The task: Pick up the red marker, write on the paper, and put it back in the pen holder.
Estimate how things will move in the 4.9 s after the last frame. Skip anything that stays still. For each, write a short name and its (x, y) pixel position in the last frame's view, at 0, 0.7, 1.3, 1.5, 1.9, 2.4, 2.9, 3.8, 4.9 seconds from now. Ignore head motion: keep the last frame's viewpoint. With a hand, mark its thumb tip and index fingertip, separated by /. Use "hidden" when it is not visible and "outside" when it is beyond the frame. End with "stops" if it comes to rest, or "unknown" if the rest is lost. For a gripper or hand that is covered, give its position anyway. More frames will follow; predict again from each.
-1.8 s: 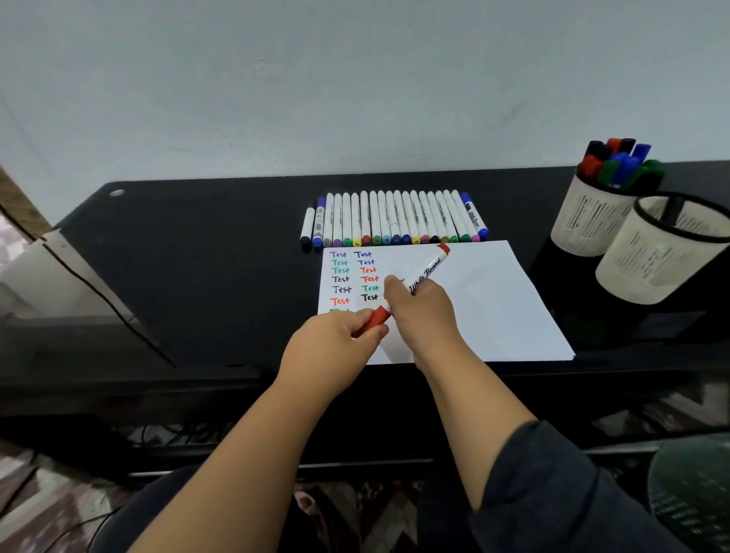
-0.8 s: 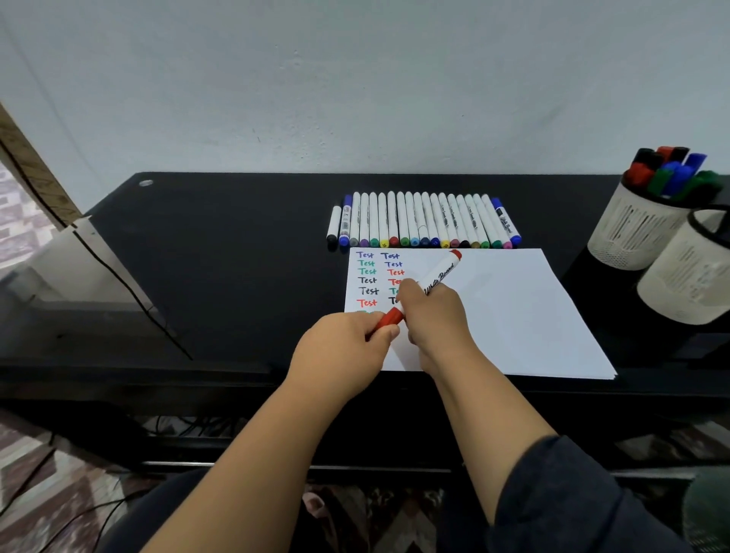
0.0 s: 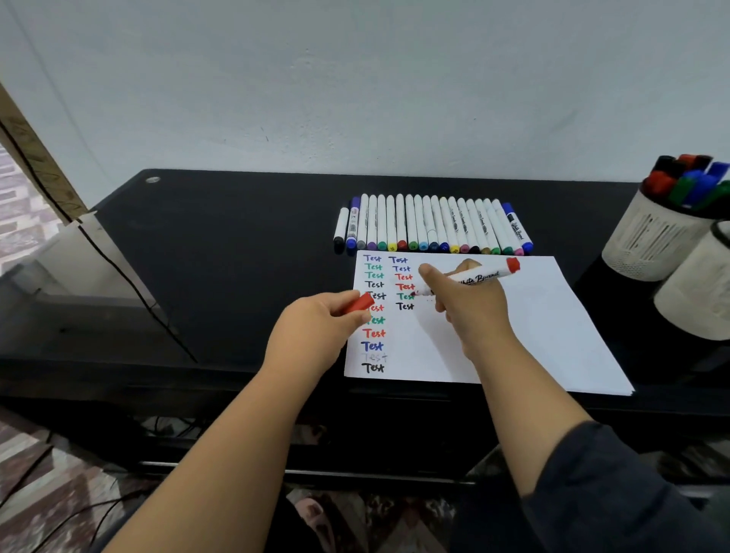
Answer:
red whiteboard marker: (465, 279) (440, 292) (446, 292) (446, 293) (450, 292) (455, 289) (466, 281) (440, 288) (446, 272)
red marker cap: (359, 303) (361, 293) (362, 292) (363, 293) (363, 292) (364, 295) (387, 310) (384, 300) (403, 289)
left hand: (368, 304)/(356, 281) (365, 289)/(358, 272) (366, 291)/(357, 272) (367, 292)/(358, 272) (366, 292)/(358, 274) (368, 295)/(359, 275) (390, 313)/(390, 293) (385, 296)/(390, 297) (405, 282)/(408, 284)
right hand: (424, 262)/(439, 284) (408, 282)/(431, 300) (417, 286)/(438, 300) (417, 287)/(438, 301) (425, 287)/(445, 299) (430, 289)/(448, 298) (426, 270)/(454, 290) (401, 267)/(425, 287) (458, 258)/(460, 265)

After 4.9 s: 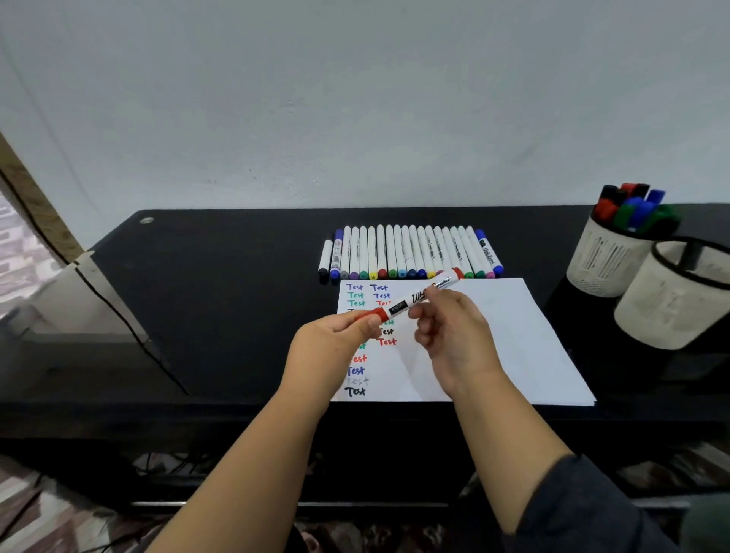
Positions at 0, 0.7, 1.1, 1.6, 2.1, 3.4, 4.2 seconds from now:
red whiteboard marker: (415, 299) (609, 276) (725, 251) (685, 261) (676, 252) (708, 276) (708, 276)
red marker cap: (376, 316) (609, 277) outside (686, 244) (674, 242) (713, 277) (713, 277)
left hand: (378, 310)/(381, 312) (495, 259)/(497, 279) (506, 288)/(479, 269) (497, 308)/(474, 281) (497, 307)/(475, 280) stops
right hand: (426, 285)/(428, 292) (595, 270)/(581, 249) (706, 238)/(704, 229) (667, 252)/(683, 235) (669, 238)/(677, 217) (570, 271)/(578, 264) (505, 262)/(505, 256)

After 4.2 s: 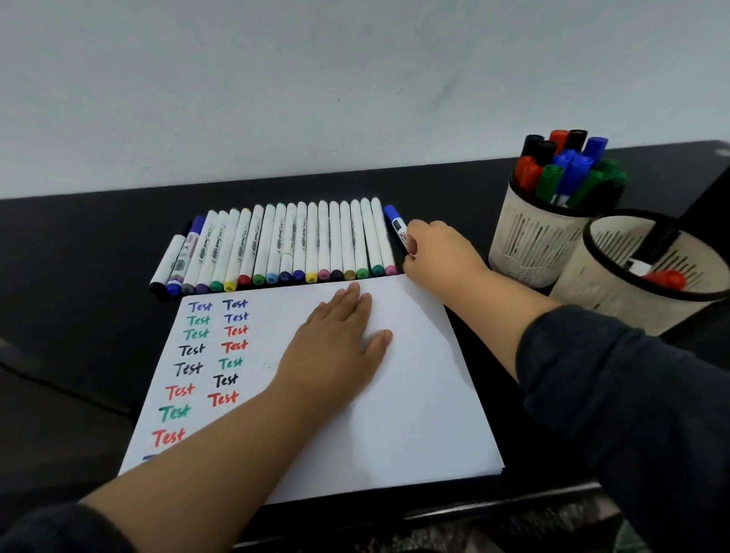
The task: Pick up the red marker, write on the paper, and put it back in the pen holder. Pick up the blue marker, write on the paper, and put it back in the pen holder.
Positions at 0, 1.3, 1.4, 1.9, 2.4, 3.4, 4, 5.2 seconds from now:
blue whiteboard marker: (403, 233) (265, 383) (232, 403) (209, 411) (216, 414) (286, 360) (264, 373) (267, 378)
blue marker cap: hidden (232, 420) (202, 445) (176, 458) (187, 449) (144, 412) (166, 378) (172, 380)
left hand: (386, 319)/(367, 273) (207, 463)/(223, 451) (166, 495)/(186, 504) (152, 510)/(160, 511) (155, 489)/(167, 492) (112, 445)/(125, 398) (137, 394)/(138, 353) (144, 399)/(146, 359)
right hand: (409, 249)/(411, 239) (230, 353)/(228, 391) (203, 368)/(193, 408) (163, 393)/(171, 393) (191, 396)/(173, 429) (226, 351)/(235, 371) (220, 366)/(242, 393) (228, 376)/(243, 399)

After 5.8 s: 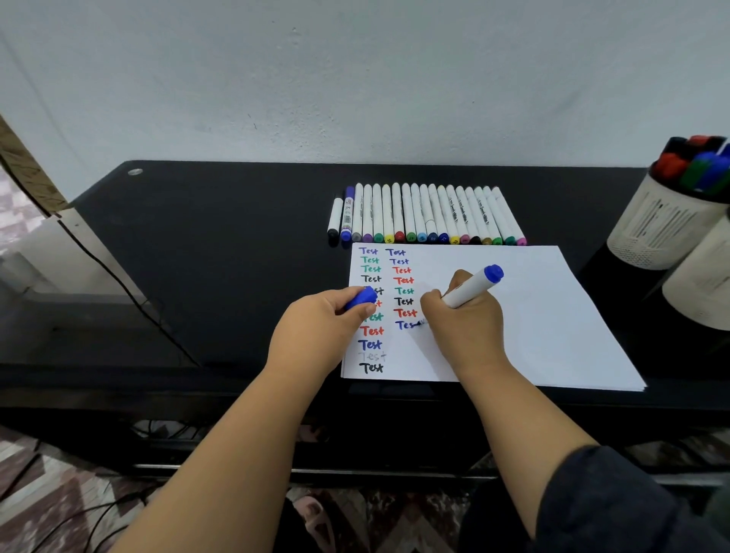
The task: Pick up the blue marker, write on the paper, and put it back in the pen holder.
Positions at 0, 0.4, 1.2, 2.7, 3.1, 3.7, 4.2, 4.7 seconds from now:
blue whiteboard marker: (463, 293) (480, 289) (488, 283) (463, 269) (517, 269) outside outside outside
blue marker cap: (364, 298) (373, 307) (396, 313) (412, 298) (472, 284) outside outside outside
left hand: (371, 295)/(359, 274) (381, 307)/(372, 285) (406, 317)/(404, 290) (418, 291)/(406, 268) (474, 276)/(468, 272) (577, 259)/(544, 237) (526, 284)/(503, 253) (525, 284)/(502, 252)
right hand: (435, 290)/(454, 303) (443, 283)/(464, 296) (434, 270)/(464, 291) (469, 242)/(456, 263) (506, 269)/(504, 229) outside outside outside

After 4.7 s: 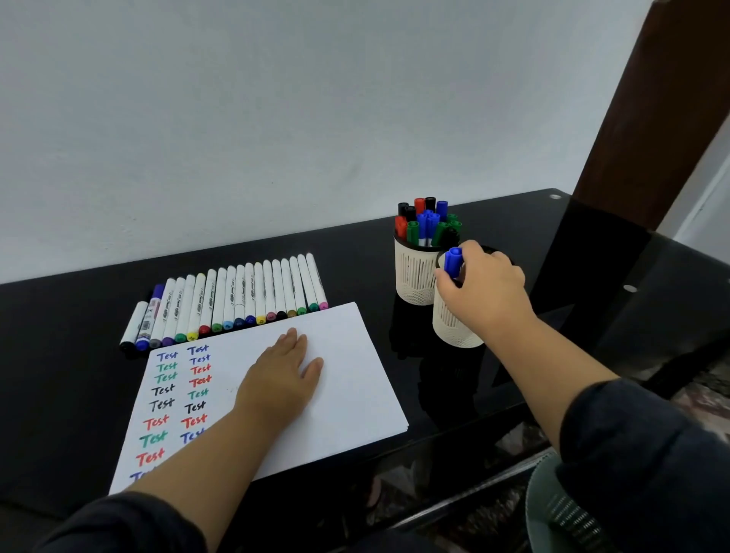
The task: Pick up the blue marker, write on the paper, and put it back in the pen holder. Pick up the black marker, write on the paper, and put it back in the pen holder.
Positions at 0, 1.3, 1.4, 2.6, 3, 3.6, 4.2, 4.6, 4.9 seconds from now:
black whiteboard marker: (133, 324) (133, 324) (133, 324) (129, 323) (95, 340) (59, 392) (197, 391) (200, 393) (208, 392)
blue marker cap: (454, 261) (464, 274) (464, 274) (464, 274) (464, 274) (464, 274) (464, 274) hidden hidden
black marker cap: (127, 348) (127, 348) (127, 348) hidden hidden outside (147, 439) (153, 439) (156, 441)
left hand: (316, 352)/(301, 323) (221, 398)/(215, 365) (186, 406)/(179, 371) (21, 419)/(6, 390) (21, 420)/(6, 391) (55, 421)/(29, 372) (154, 436)/(155, 404) (157, 432)/(164, 412) (159, 435)/(163, 430)
right hand: (440, 262)/(454, 254) (293, 318)/(310, 325) (257, 331)/(273, 334) (106, 346)/(106, 332) (95, 373)/(66, 363) (52, 388)/(47, 374) (208, 346)/(204, 352) (177, 368)/(171, 393) (155, 390)/(157, 394)

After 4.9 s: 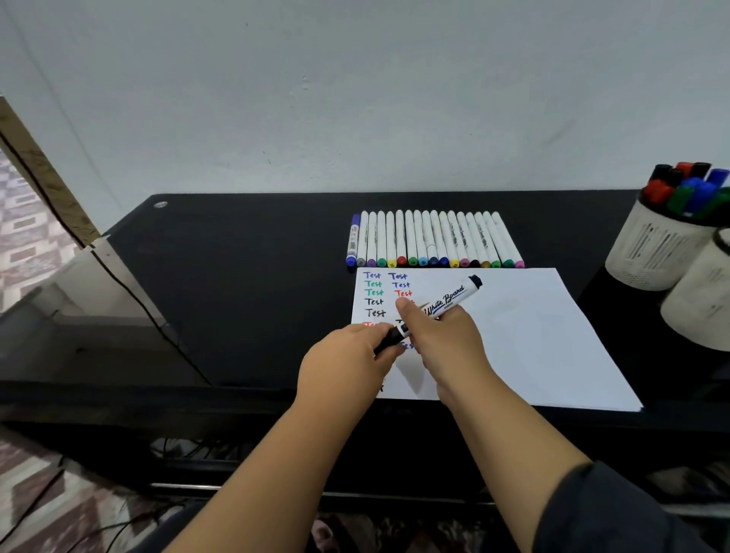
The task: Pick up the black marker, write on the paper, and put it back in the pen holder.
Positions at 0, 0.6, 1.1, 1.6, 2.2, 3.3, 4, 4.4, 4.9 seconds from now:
black whiteboard marker: (430, 311) (427, 306) (423, 303) (413, 299) (453, 292) (448, 332) (454, 332) (459, 331) (460, 330)
black marker cap: (389, 339) (395, 341) (390, 335) (381, 331) (359, 335) (358, 327) (361, 329) stops
left hand: (402, 333)/(395, 331) (407, 345)/(408, 363) (398, 335)/(395, 361) (384, 328)/(384, 365) (372, 332)/(363, 308) (368, 322)/(359, 306) (369, 326)/(362, 308) stops
right hand: (401, 294)/(398, 299) (407, 300)/(398, 307) (405, 300)/(406, 310) (396, 300)/(392, 309) (426, 277)/(425, 294) (421, 323)/(445, 338) (428, 327)/(452, 339) (433, 329)/(458, 338) (437, 325)/(461, 338)

